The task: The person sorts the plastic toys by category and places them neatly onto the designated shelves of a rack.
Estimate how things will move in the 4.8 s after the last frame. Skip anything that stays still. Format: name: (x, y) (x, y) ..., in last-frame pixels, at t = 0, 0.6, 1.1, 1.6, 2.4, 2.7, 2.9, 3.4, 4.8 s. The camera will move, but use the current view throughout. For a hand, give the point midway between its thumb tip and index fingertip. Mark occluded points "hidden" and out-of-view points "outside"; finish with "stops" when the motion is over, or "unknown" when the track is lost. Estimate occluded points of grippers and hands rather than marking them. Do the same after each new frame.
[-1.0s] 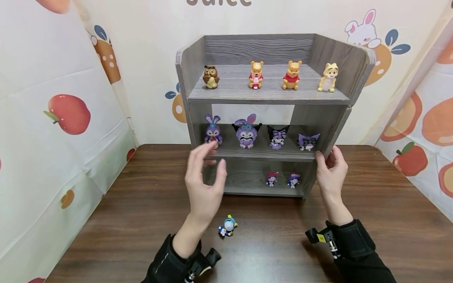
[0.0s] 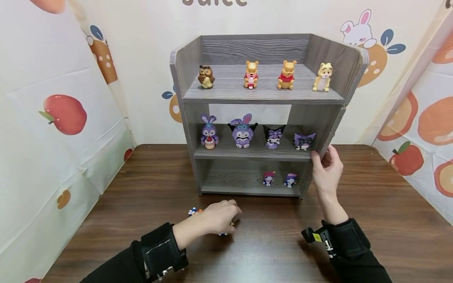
small figurine with teal hat: (226, 230) (231, 225) (230, 225) (233, 203) (243, 181) (246, 177) (246, 177) (246, 176) (243, 178)
left hand: (238, 225) (228, 233) (228, 229) (239, 204) (246, 182) (247, 177) (247, 177) (245, 176) (243, 180)

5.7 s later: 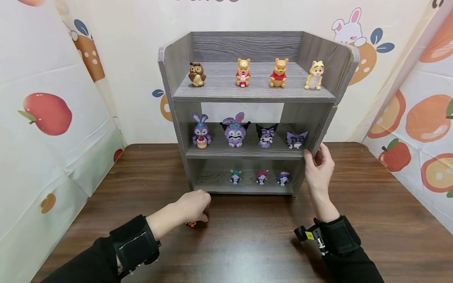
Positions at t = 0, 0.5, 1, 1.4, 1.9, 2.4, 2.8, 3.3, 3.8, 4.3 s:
small figurine with orange hat: (191, 222) hidden hidden hidden (207, 210) (210, 188) (210, 181) (210, 176) stops
left hand: (203, 219) (190, 222) (190, 221) (192, 220) (207, 213) (213, 189) (212, 180) (211, 177) stops

